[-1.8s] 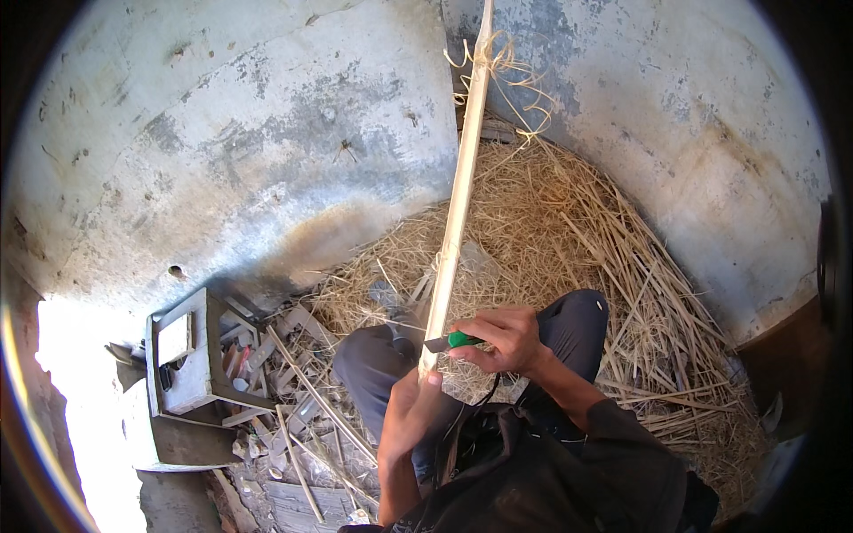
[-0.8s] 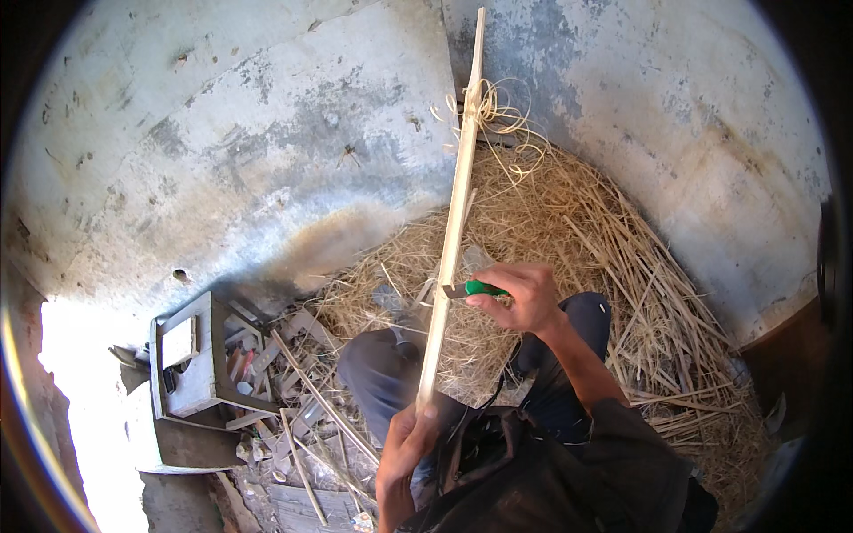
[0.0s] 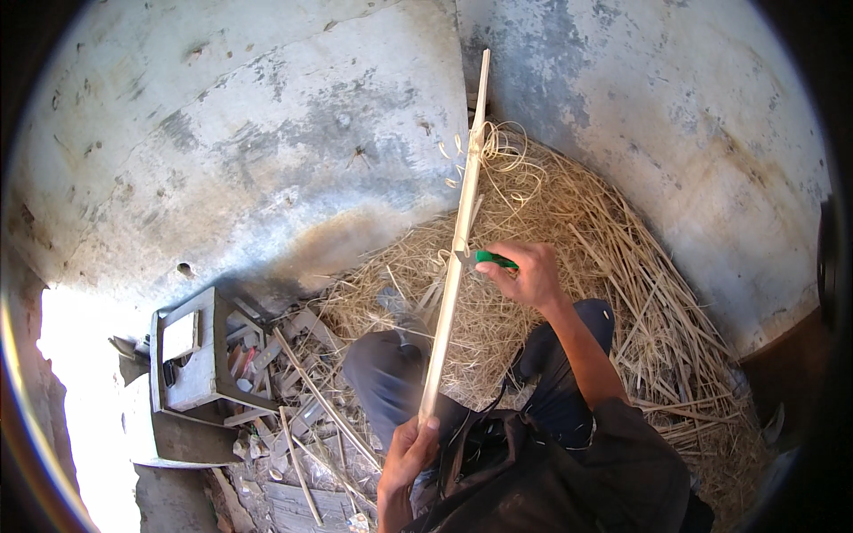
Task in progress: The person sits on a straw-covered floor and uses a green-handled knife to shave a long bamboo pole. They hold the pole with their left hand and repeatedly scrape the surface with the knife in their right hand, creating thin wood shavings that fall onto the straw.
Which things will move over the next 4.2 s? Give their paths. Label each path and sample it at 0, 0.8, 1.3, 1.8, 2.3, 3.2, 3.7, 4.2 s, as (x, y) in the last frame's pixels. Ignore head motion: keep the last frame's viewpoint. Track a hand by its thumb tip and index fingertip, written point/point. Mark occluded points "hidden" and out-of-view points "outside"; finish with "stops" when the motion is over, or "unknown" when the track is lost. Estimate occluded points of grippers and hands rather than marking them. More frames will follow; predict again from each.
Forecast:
long split bamboo pole: (460, 249) (474, 272) (460, 240) (463, 224) (449, 218) (472, 225) (454, 223) (462, 227)
green-handled utility knife: (489, 257) (520, 213) (482, 288) (467, 322) (463, 323) (490, 293) (473, 311) (485, 298)
left hand: (431, 417)/(432, 437) (423, 426)/(429, 448) (432, 362)/(443, 379) (443, 344)/(446, 361) (438, 340)/(445, 355) (449, 359)/(456, 379) (439, 352)/(446, 368) (442, 364)/(449, 382)
right hand: (476, 266)/(484, 253) (509, 207)/(501, 222) (472, 296)/(471, 282) (457, 335)/(463, 315) (453, 335)/(462, 319) (479, 302)/(484, 291) (461, 325)/(469, 305) (471, 308)/(478, 292)

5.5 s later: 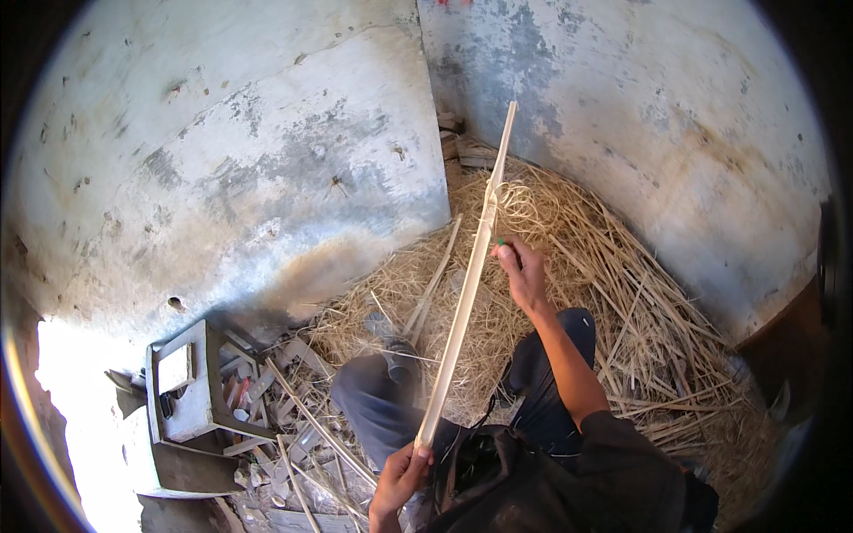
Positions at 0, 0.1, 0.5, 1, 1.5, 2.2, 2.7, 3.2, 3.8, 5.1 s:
long split bamboo pole: (472, 282) (465, 280) (462, 274) (458, 273) (445, 252) (434, 251) (439, 256) (447, 287) (458, 308) (430, 260)
green-handled utility knife: (504, 245) (496, 254) (500, 262) (496, 269) (462, 301) (452, 315) (456, 312) (475, 284) (497, 263) (443, 335)
left hand: (422, 447)/(429, 464) (421, 438)/(428, 455) (428, 421)/(434, 432) (443, 368)/(448, 367) (430, 347)/(440, 352) (425, 347)/(437, 352) (425, 359)/(438, 368) (428, 395)/(441, 406) (434, 427)/(446, 437) (424, 362)/(427, 367)
right hand: (500, 248)/(493, 252) (490, 256)/(482, 262) (472, 267)/(470, 263) (470, 271)/(464, 268) (452, 308)/(450, 303) (440, 328)/(443, 309) (443, 326)/(447, 306) (463, 293)/(467, 279) (480, 265)/(483, 264) (432, 348)/(437, 330)

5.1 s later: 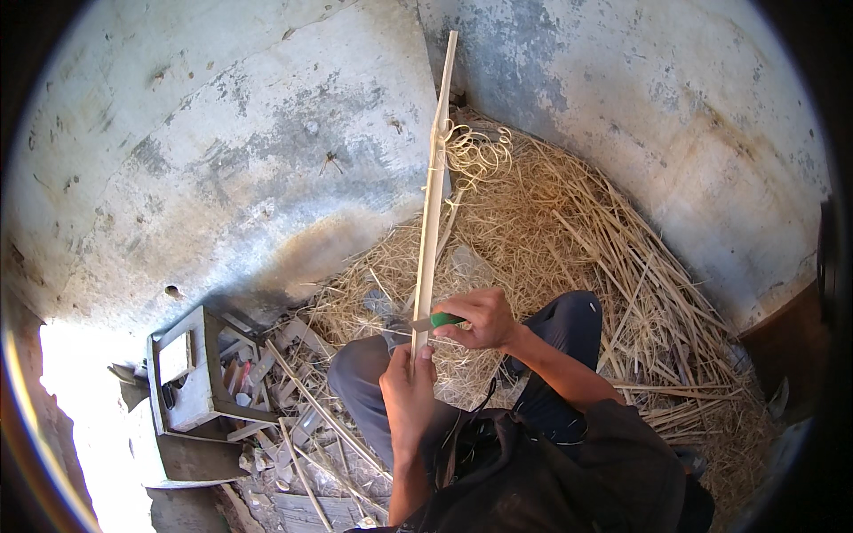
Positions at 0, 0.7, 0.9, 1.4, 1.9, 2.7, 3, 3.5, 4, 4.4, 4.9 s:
long split bamboo pole: (429, 240) (431, 245) (444, 254) (435, 251) (434, 245) (440, 277) (443, 294) (419, 258) (418, 254) (417, 257) (426, 276)
green-handled utility knife: (444, 320) (446, 318) (468, 280) (452, 309) (451, 307) (473, 270) (486, 260) (442, 326) (441, 322) (441, 320) (452, 296)
left hand: (424, 349)/(427, 353) (424, 360)/(431, 369) (431, 370)/(437, 380) (427, 365)/(434, 371) (425, 361)/(430, 378) (425, 406)/(431, 422) (424, 426)/(429, 442) (415, 367)/(426, 385) (415, 364)/(425, 387) (412, 371)/(422, 396) (415, 396)/(424, 419)
right hand: (432, 334)/(438, 314) (435, 331)/(442, 312) (451, 291)/(460, 280) (440, 320)/(444, 306) (440, 319)/(448, 301) (458, 276)/(462, 268) (469, 265)/(469, 262) (431, 340)/(432, 320) (432, 336)/(436, 316) (432, 331)/(439, 311) (440, 308)/(447, 292)

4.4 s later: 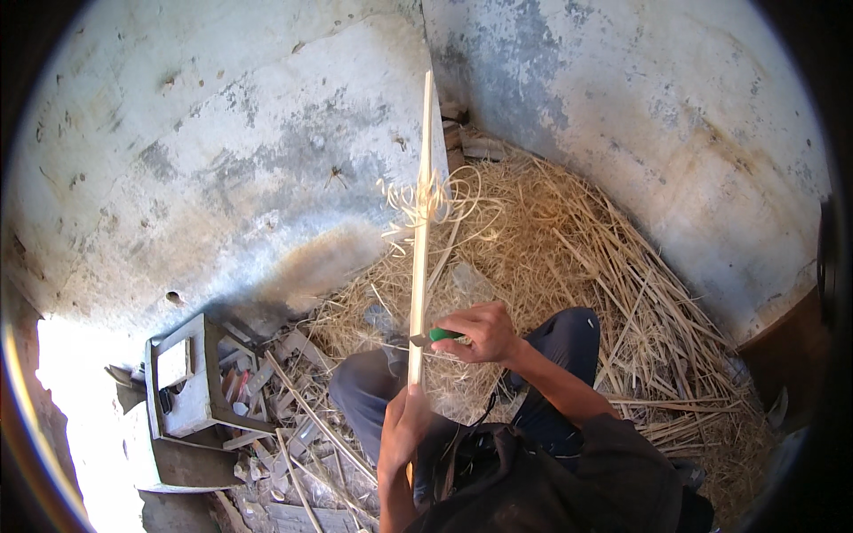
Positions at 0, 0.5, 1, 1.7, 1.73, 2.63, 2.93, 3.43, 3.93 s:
long split bamboo pole: (420, 273) (428, 291) (437, 302) (459, 260) (459, 258) (443, 236) (435, 231) (438, 237) (442, 250)
green-handled utility knife: (443, 334) (453, 312) (480, 281) (492, 279) (493, 276) (455, 323) (452, 324) (459, 308) (466, 299)
left hand: (414, 384)/(423, 409) (415, 409)/(424, 432) (420, 420)/(428, 438) (443, 375)/(438, 366) (441, 376)/(435, 365) (432, 362)/(436, 358) (428, 359)/(435, 358) (426, 366)/(437, 370) (429, 381)/(441, 385)
right hand: (433, 345)/(440, 326) (441, 323)/(449, 308) (463, 282)/(465, 275) (461, 289)/(458, 289) (461, 287)/(458, 287) (444, 337)/(445, 315) (439, 338)/(443, 317) (447, 320)/(453, 300) (453, 310)/(457, 293)

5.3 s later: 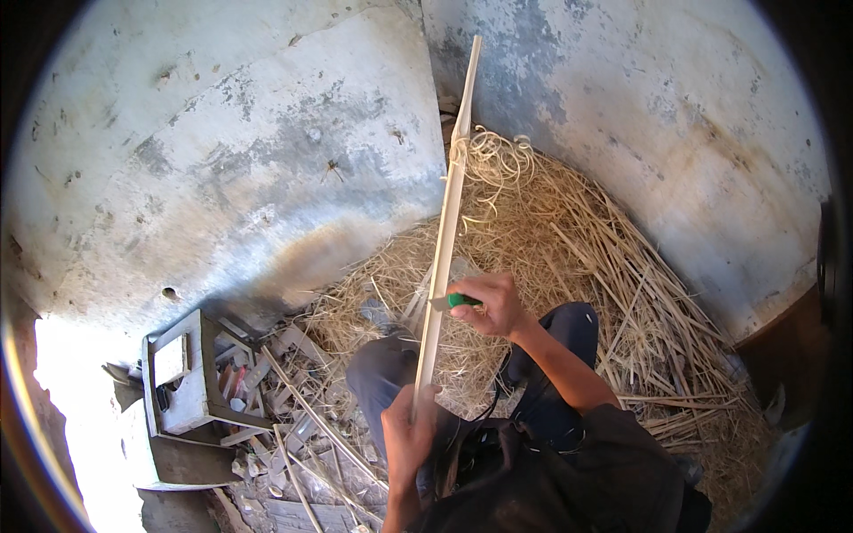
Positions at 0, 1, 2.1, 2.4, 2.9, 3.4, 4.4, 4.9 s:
long split bamboo pole: (444, 256) (442, 267) (446, 282) (449, 285) (457, 298) (474, 286) (365, 225) (381, 230)
green-handled utility knife: (460, 300) (466, 289) (471, 273) (475, 268) (503, 249) (517, 239) (478, 298) (474, 313)
left hand: (429, 391)/(437, 395) (423, 410)/(434, 418) (416, 421)/(428, 427) (418, 425)/(429, 434) (423, 447)/(435, 456) (422, 445)/(425, 446) (336, 323)/(332, 318) (305, 246)/(303, 240)
right hand: (451, 311)/(453, 294) (454, 301)/(458, 283) (458, 282)/(459, 268) (463, 275)/(464, 261) (480, 245)/(479, 236) (516, 215)/(508, 238) (483, 310)/(481, 296) (472, 325)/(468, 311)

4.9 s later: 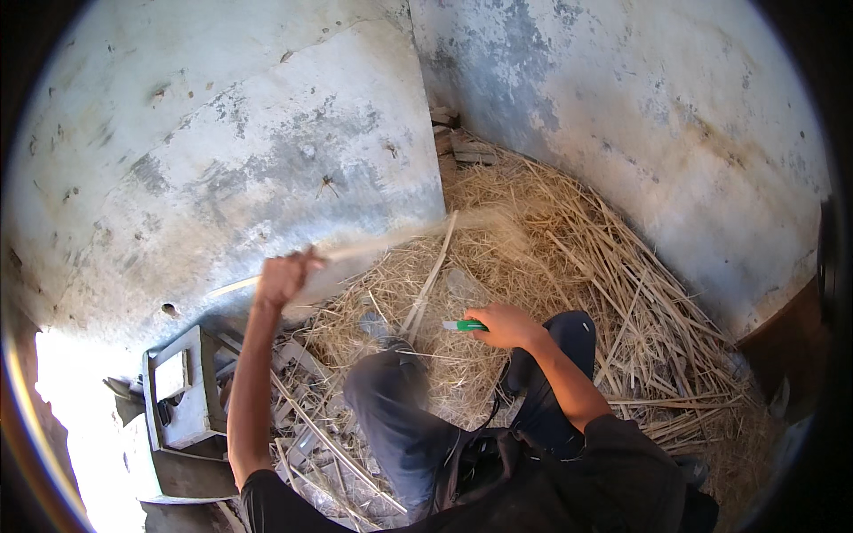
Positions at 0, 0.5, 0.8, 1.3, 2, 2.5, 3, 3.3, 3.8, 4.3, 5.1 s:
long split bamboo pole: (373, 245) (316, 238) (331, 225) (390, 225) (418, 216) (429, 219) (421, 223) (425, 232) (431, 242) (456, 266) (466, 310)
green-handled utility knife: (469, 325) (460, 334) (459, 335) (463, 335) (468, 312) (452, 337) (448, 341) (458, 318) (460, 314) (478, 283) (507, 252)
left hand: (298, 264)/(296, 258) (271, 266)/(267, 266) (291, 266)/(280, 261) (337, 267)/(332, 269) (403, 347)/(422, 369) (408, 351)/(426, 382) (405, 359)/(421, 389) (409, 369)/(423, 402) (409, 385)/(420, 417) (416, 421)/(420, 450) (399, 468)/(401, 492)
right hand: (467, 337)/(463, 323) (467, 343)/(463, 331) (468, 346)/(462, 334) (467, 345)/(462, 333) (460, 321)/(460, 303) (442, 351)/(447, 329) (438, 354)/(444, 330) (448, 330)/(457, 305) (452, 324)/(458, 303) (467, 289)/(474, 275) (500, 251)/(507, 241)

